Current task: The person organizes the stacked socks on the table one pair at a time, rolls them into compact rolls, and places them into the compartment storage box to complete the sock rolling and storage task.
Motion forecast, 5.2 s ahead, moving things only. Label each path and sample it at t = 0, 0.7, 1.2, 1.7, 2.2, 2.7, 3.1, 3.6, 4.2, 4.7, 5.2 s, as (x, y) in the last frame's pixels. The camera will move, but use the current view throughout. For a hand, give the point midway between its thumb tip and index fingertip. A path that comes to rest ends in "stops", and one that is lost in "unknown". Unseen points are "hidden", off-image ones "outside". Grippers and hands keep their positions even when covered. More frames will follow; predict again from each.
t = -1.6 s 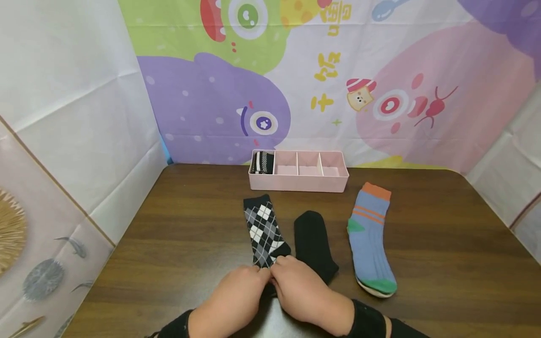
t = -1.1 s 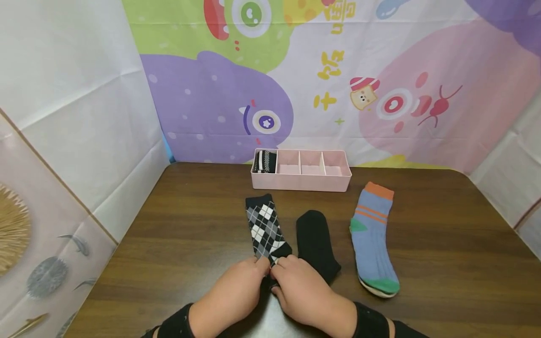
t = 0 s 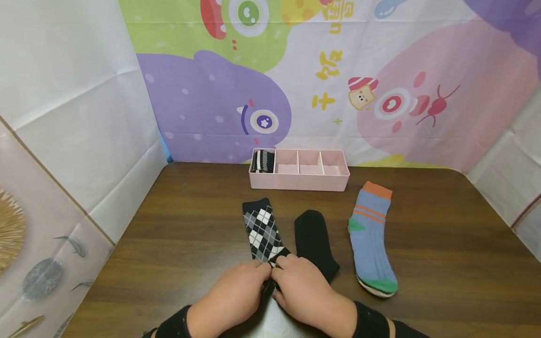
right hand: (270, 281) (269, 276) (268, 279) (269, 284) (269, 273) (269, 276) (269, 279) (268, 272) (267, 270) (267, 272) (267, 267)

